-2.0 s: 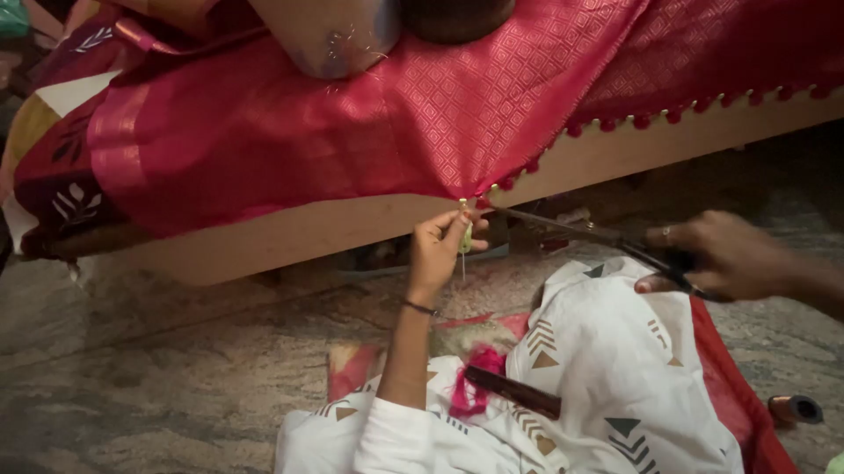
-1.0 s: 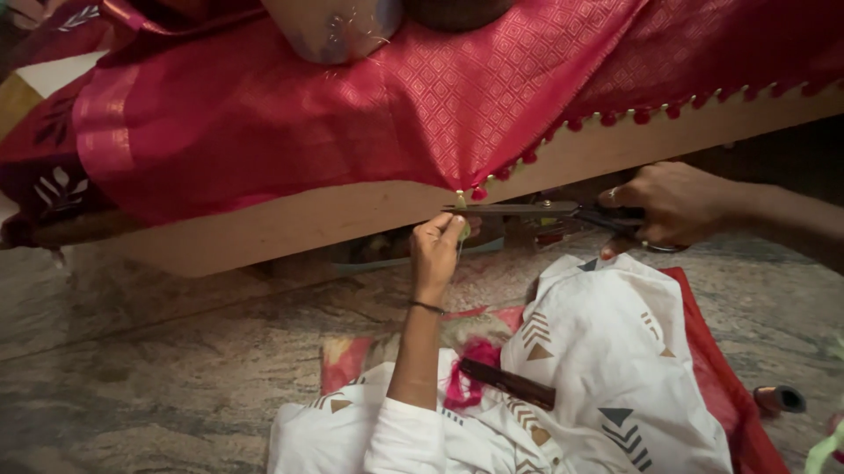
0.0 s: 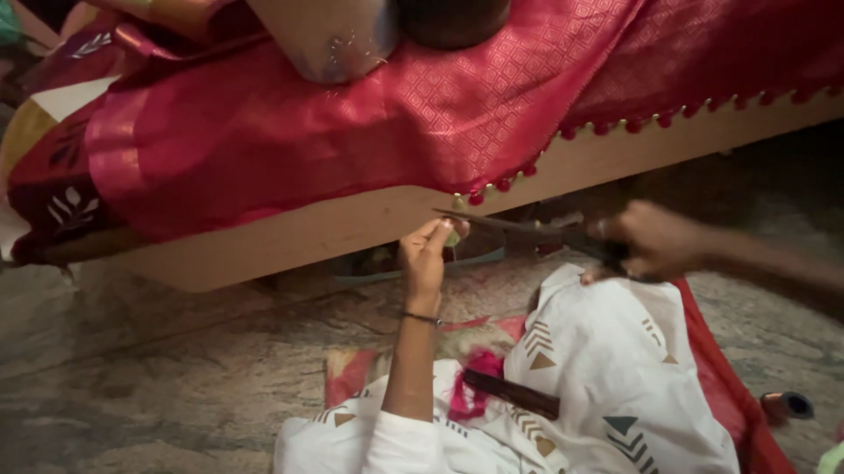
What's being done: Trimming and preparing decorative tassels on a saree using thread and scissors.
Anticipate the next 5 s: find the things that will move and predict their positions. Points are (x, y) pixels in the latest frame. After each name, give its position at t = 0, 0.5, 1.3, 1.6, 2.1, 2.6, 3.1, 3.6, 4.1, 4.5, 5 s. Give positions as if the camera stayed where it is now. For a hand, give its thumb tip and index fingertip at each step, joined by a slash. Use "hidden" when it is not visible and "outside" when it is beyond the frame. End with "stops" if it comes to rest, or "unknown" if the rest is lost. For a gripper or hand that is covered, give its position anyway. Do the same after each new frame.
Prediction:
large black-handled scissors: (557, 233) (627, 449) stops
light green thread tuft with needle: (452, 237) (443, 242) (581, 364) (553, 340) stops
red silk saree with tassels: (455, 116) (474, 109) (474, 109) (474, 109) (458, 122) (445, 130) (437, 131) (446, 131) (452, 131) (451, 128) (456, 132)
left hand: (448, 222)/(461, 225) (431, 229)/(444, 226) (448, 237)/(457, 235) (455, 230)/(462, 226) (466, 205)/(469, 201) (463, 204)/(466, 200) (467, 201)/(473, 198) (456, 204)/(468, 195) (497, 200)/(494, 191) (464, 203)/(480, 189) (430, 202)/(450, 194)
right hand: (590, 282)/(606, 251) (602, 419)/(611, 410) (653, 408)/(660, 411) (601, 303)/(604, 287) (511, 186)/(503, 183) (493, 199)/(494, 195) (575, 148)/(553, 140) (611, 141)/(601, 135) (623, 139)/(615, 129) (625, 139)/(615, 132) (583, 181)/(581, 178)

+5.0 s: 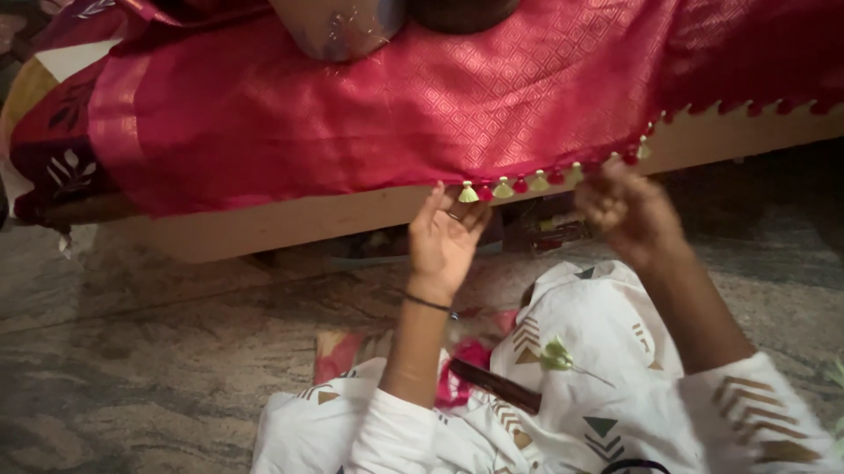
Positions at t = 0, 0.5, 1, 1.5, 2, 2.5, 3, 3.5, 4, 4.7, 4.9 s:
large black-handled scissors: (633, 467) outside (605, 262) (607, 205) (591, 199) (592, 205) (603, 211) (598, 206) (608, 213) (606, 208) (611, 216)
left hand: (433, 191)/(455, 184) (464, 186)/(463, 186) stops
right hand: (604, 178)/(602, 175) (619, 459)/(611, 452) (631, 304)/(641, 290) (648, 238)/(674, 220) (619, 241)/(621, 209) (631, 244)/(647, 213) (645, 245)/(655, 202) (633, 242)/(640, 218) (646, 247)/(659, 219) (644, 248)/(655, 213) (649, 252)/(663, 222)

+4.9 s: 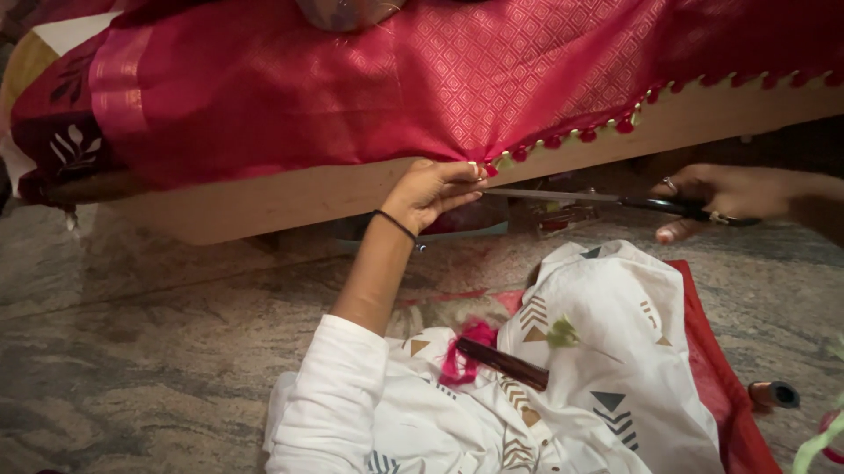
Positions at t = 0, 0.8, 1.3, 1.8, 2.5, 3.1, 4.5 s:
large black-handled scissors: (617, 200) (610, 195) (605, 194) (593, 372) (578, 371) stops
left hand: (472, 169)/(476, 171) (473, 168)/(478, 169) (476, 168)/(482, 171) (478, 165)/(490, 172) (476, 174)/(472, 167) (474, 175)/(474, 174) (488, 186)/(485, 179)
right hand: (655, 236)/(668, 207) (647, 232)/(670, 217) (642, 231)/(652, 201) (651, 403)/(637, 382) (524, 228)/(521, 216) (488, 166)/(488, 164) (488, 179)/(476, 179)

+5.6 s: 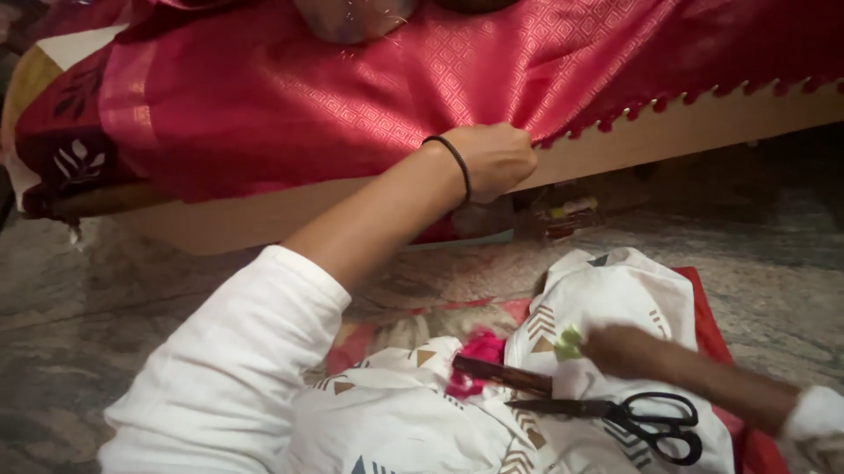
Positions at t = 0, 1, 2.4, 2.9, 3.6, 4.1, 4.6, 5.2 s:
large black-handled scissors: (607, 412) (604, 205) (580, 201) (577, 194) (575, 179) (579, 173) (568, 165) (579, 158)
red silk saree with tassels: (481, 79) (463, 65) (464, 67) (463, 68) (462, 64) stops
left hand: (500, 176)/(498, 176) (468, 122)/(482, 123) (463, 138)/(476, 137) (461, 139)/(478, 137) (456, 140)/(473, 136) (446, 131)/(462, 123) (445, 134)/(463, 125) (445, 139)/(458, 129)
right hand: (593, 353)/(595, 357) (611, 283)/(648, 265) (591, 277)/(627, 254) (596, 264)/(627, 251) (594, 257)/(628, 236) (607, 244)/(645, 234) (590, 247)/(635, 225) (606, 236)/(650, 223)

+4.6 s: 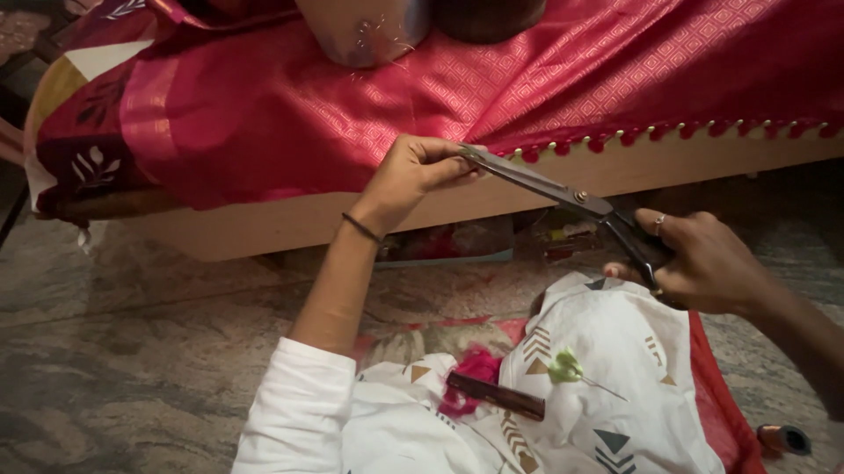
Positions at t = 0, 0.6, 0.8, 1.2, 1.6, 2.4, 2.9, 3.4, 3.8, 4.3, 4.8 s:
large black-handled scissors: (593, 205) (604, 204) (602, 209) (587, 210) (589, 214) (593, 211) (595, 208) (636, 245) (650, 246) (627, 234) (614, 211)
red silk saree with tassels: (479, 95) (477, 94) (475, 94) (474, 102) (474, 102) (472, 103) (477, 101) (478, 120) (473, 113) (479, 116) (480, 116)
left hand: (465, 163)/(481, 155) (463, 167)/(476, 159) (465, 166)/(479, 160) (467, 179)/(480, 173) (469, 177)/(480, 174) (465, 175)/(478, 168) (469, 175)/(481, 168) (455, 193)/(462, 188) (475, 185)/(480, 189) (478, 200)/(479, 191) (480, 197)/(479, 177)
right hand: (601, 276)/(644, 256) (616, 265)/(659, 255) (616, 280)/(652, 255) (602, 269)/(633, 252) (607, 270)/(628, 254) (633, 268)/(643, 247) (607, 269)/(640, 246) (647, 296)/(668, 289) (683, 288)/(688, 274) (669, 274)/(672, 236) (661, 247)/(665, 203)

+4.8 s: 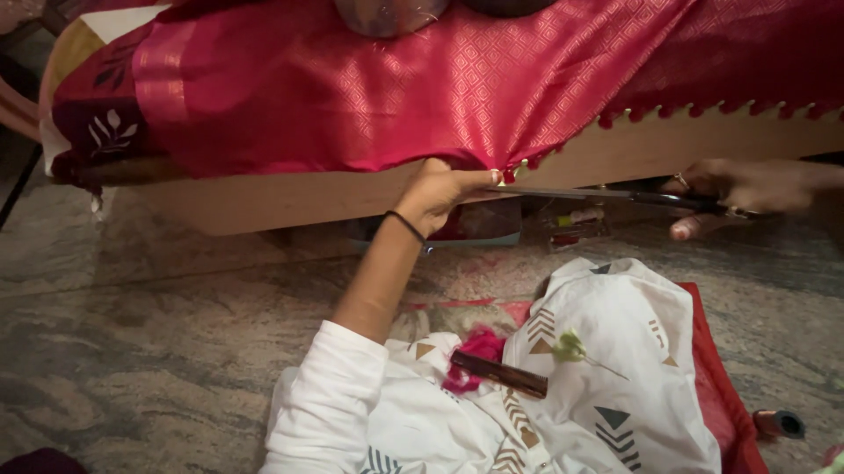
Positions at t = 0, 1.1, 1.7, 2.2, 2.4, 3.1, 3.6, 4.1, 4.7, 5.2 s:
large black-handled scissors: (629, 196) (626, 202) (645, 210) (636, 202) (637, 213) (644, 232) (650, 219) (637, 197) (640, 263) (592, 454)
left hand: (494, 177)/(493, 157) (492, 176)/(493, 179) (493, 176)/(491, 170) (496, 172)/(494, 172) (497, 172)/(497, 173) (486, 157)/(494, 160) (499, 177)/(502, 167) (496, 178)/(496, 174) (487, 170)/(494, 178) (481, 182)/(485, 183)
right hand: (677, 234)/(682, 190) (656, 245)/(662, 207) (676, 254)/(690, 222) (669, 241)/(693, 229) (679, 253)/(693, 237) (675, 272)/(697, 252) (693, 257)/(700, 217) (678, 233)/(678, 199) (664, 297)/(682, 282) (639, 456)/(621, 438)

